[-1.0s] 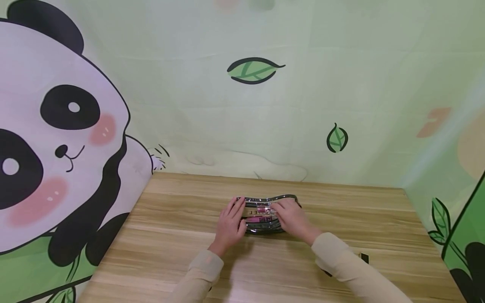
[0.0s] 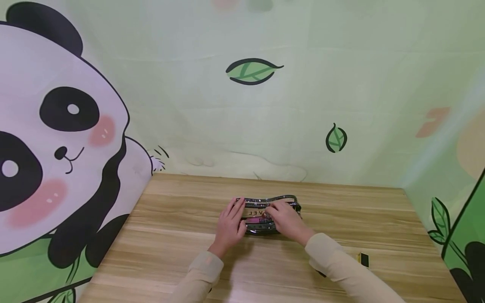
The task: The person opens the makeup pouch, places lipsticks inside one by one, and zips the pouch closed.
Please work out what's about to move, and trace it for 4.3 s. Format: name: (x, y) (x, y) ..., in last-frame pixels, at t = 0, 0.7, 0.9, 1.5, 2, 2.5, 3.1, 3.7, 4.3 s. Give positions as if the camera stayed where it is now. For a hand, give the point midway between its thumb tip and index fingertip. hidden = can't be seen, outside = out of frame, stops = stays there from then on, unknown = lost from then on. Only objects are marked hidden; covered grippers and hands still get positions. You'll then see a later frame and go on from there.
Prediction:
right hand: (264, 208) (263, 209) (264, 209) (265, 209) (267, 210) (273, 209) (287, 206) (303, 208) (323, 216)

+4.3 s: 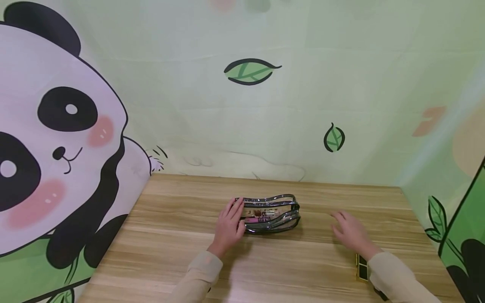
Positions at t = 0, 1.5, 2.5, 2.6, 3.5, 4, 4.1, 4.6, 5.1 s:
black and gold square lipstick: (362, 267) (362, 266) (350, 270) (350, 270) (347, 265) (337, 256) (334, 254) stops
right hand: (321, 215) (347, 241) (340, 245) (338, 244) (336, 259) (325, 247) (322, 246) (322, 245) (328, 246)

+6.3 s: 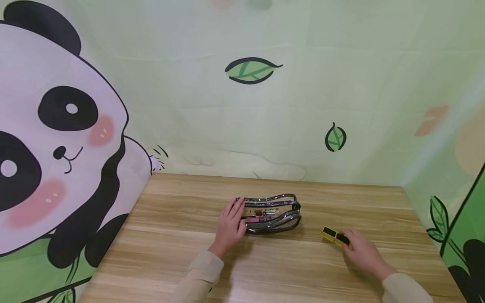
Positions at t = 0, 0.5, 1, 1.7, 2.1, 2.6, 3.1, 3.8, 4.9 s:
black and gold square lipstick: (336, 237) (335, 227) (330, 215) (317, 206) (309, 204) (297, 203) (286, 204) (275, 205) (265, 211)
right hand: (331, 232) (330, 223) (326, 213) (313, 203) (305, 202) (295, 201) (285, 201) (275, 201) (266, 205)

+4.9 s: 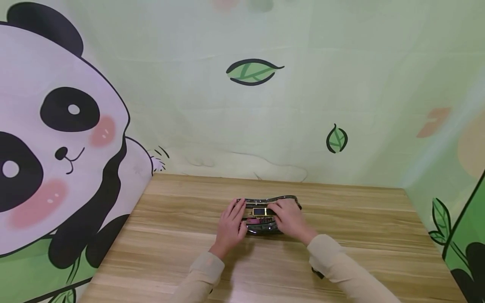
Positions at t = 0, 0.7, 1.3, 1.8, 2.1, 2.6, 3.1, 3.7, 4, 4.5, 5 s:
left hand: (242, 208) (242, 208) (242, 208) (242, 208) (242, 208) (242, 206) (252, 205) (257, 205) (258, 206) (257, 205) (250, 202)
right hand: (267, 206) (267, 207) (267, 209) (268, 209) (270, 207) (280, 201) (295, 195) (297, 199) (295, 203) (294, 207) (292, 209)

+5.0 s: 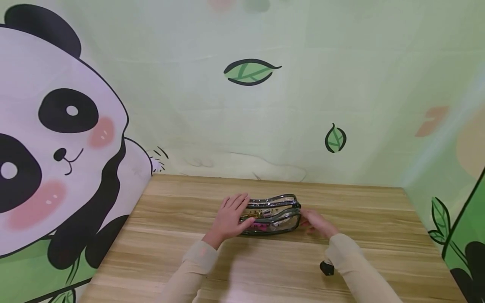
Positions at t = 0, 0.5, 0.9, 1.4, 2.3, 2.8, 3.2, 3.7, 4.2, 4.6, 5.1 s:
right hand: (291, 209) (290, 212) (293, 209) (295, 208) (296, 208) (294, 205) (292, 204) (288, 202) (283, 204) (281, 205) (273, 206)

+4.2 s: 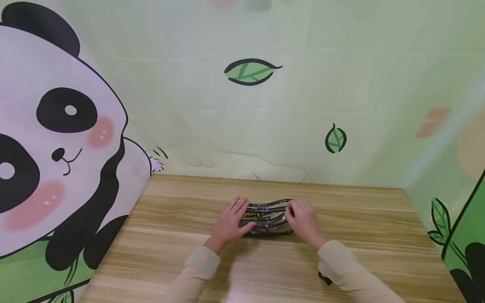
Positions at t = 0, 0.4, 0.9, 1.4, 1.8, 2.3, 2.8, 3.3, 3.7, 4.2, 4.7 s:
right hand: (283, 205) (281, 206) (273, 207) (269, 208) (264, 209) (261, 209) (254, 211) (255, 211) (264, 211) (269, 208) (277, 204)

